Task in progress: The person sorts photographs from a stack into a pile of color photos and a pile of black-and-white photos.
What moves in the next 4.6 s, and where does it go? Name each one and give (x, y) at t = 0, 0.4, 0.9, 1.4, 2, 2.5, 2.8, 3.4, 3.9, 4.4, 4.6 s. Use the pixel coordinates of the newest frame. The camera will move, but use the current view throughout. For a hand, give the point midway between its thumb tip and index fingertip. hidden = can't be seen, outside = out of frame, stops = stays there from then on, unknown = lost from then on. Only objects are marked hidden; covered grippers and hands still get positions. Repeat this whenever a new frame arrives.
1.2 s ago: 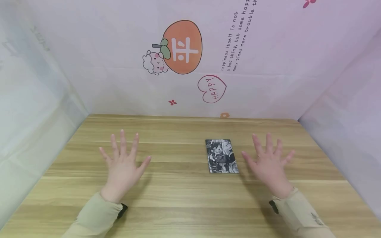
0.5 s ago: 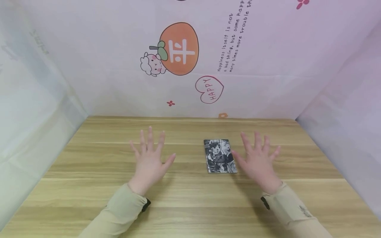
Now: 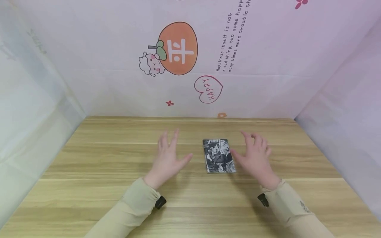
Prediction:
black-and-white comic-style photo: (219, 155) (219, 155) (219, 155) (219, 155) (219, 156) (219, 155) (219, 155) (218, 154) (207, 156) (196, 155) (191, 154)
left hand: (189, 142) (196, 143) (200, 146) (205, 148) unknown
right hand: (240, 140) (243, 141) (242, 145) (241, 145) (239, 147) (239, 146) (240, 146) (235, 147) (224, 149) (213, 149) (207, 147)

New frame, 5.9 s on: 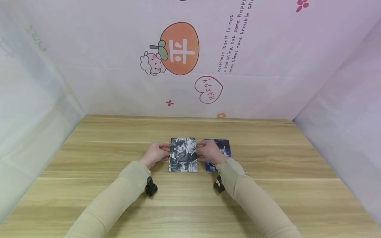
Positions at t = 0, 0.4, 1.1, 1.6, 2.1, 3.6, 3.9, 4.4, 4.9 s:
left hand: (174, 149) (173, 150) (183, 152) (188, 157) (195, 159) (207, 153) stops
right hand: (200, 148) (200, 146) (204, 148) (207, 153) (215, 155) (238, 150) stops

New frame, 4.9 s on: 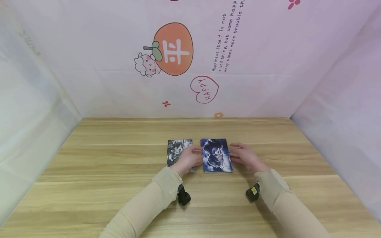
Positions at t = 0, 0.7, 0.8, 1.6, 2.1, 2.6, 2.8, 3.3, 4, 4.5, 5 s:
blue and purple color photo: (216, 155) (215, 154) (214, 155) (203, 158) (188, 157) (166, 155) (159, 156) (147, 158) (143, 160) stops
left hand: (207, 153) (205, 152) (204, 152) (193, 154) (177, 153) (157, 152) (150, 153) (137, 156) (133, 158) stops
right hand: (234, 148) (232, 148) (231, 148) (220, 152) (205, 150) (185, 148) (179, 148) (165, 151) (162, 155) stops

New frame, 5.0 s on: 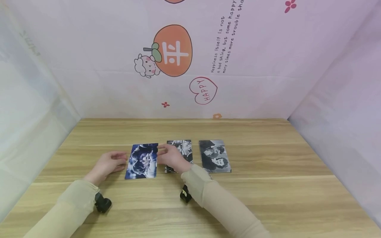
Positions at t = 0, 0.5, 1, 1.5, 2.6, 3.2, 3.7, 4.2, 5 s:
left hand: (130, 157) (136, 156) (149, 155) (164, 153) (193, 155) (202, 155) (205, 155) stops
right hand: (160, 153) (166, 155) (176, 156) (189, 154) (218, 150) (228, 148) (229, 149) stops

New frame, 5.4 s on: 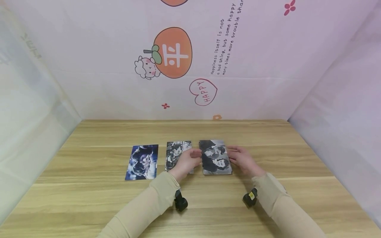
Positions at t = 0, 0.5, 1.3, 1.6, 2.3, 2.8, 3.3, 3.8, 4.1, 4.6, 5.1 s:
black-and-white group portrait photo: (215, 157) (214, 158) (203, 159) (195, 158) (181, 155) stops
left hand: (205, 156) (204, 157) (193, 157) (186, 155) (172, 153) (169, 153) (170, 153) (168, 152) (171, 151) (177, 151) (188, 152)
right hand: (231, 150) (230, 151) (219, 153) (212, 151) (198, 147) (194, 148) (196, 148) (197, 147) (199, 147) (208, 148) (221, 149)

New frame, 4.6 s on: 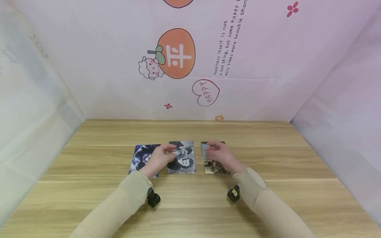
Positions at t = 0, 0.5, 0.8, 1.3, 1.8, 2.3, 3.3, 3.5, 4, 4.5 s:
color photo of an outdoor scene: (216, 157) (216, 157) (216, 157) (216, 157) (216, 157) (217, 157) (216, 156) (216, 155) (209, 159) (195, 159)
left hand: (179, 151) (190, 152) (197, 152) (205, 154) (208, 156) (209, 157) (209, 156) (206, 154) (200, 155) (187, 155)
right hand: (210, 148) (223, 149) (227, 149) (231, 149) (233, 152) (233, 152) (233, 151) (234, 150) (227, 153) (213, 153)

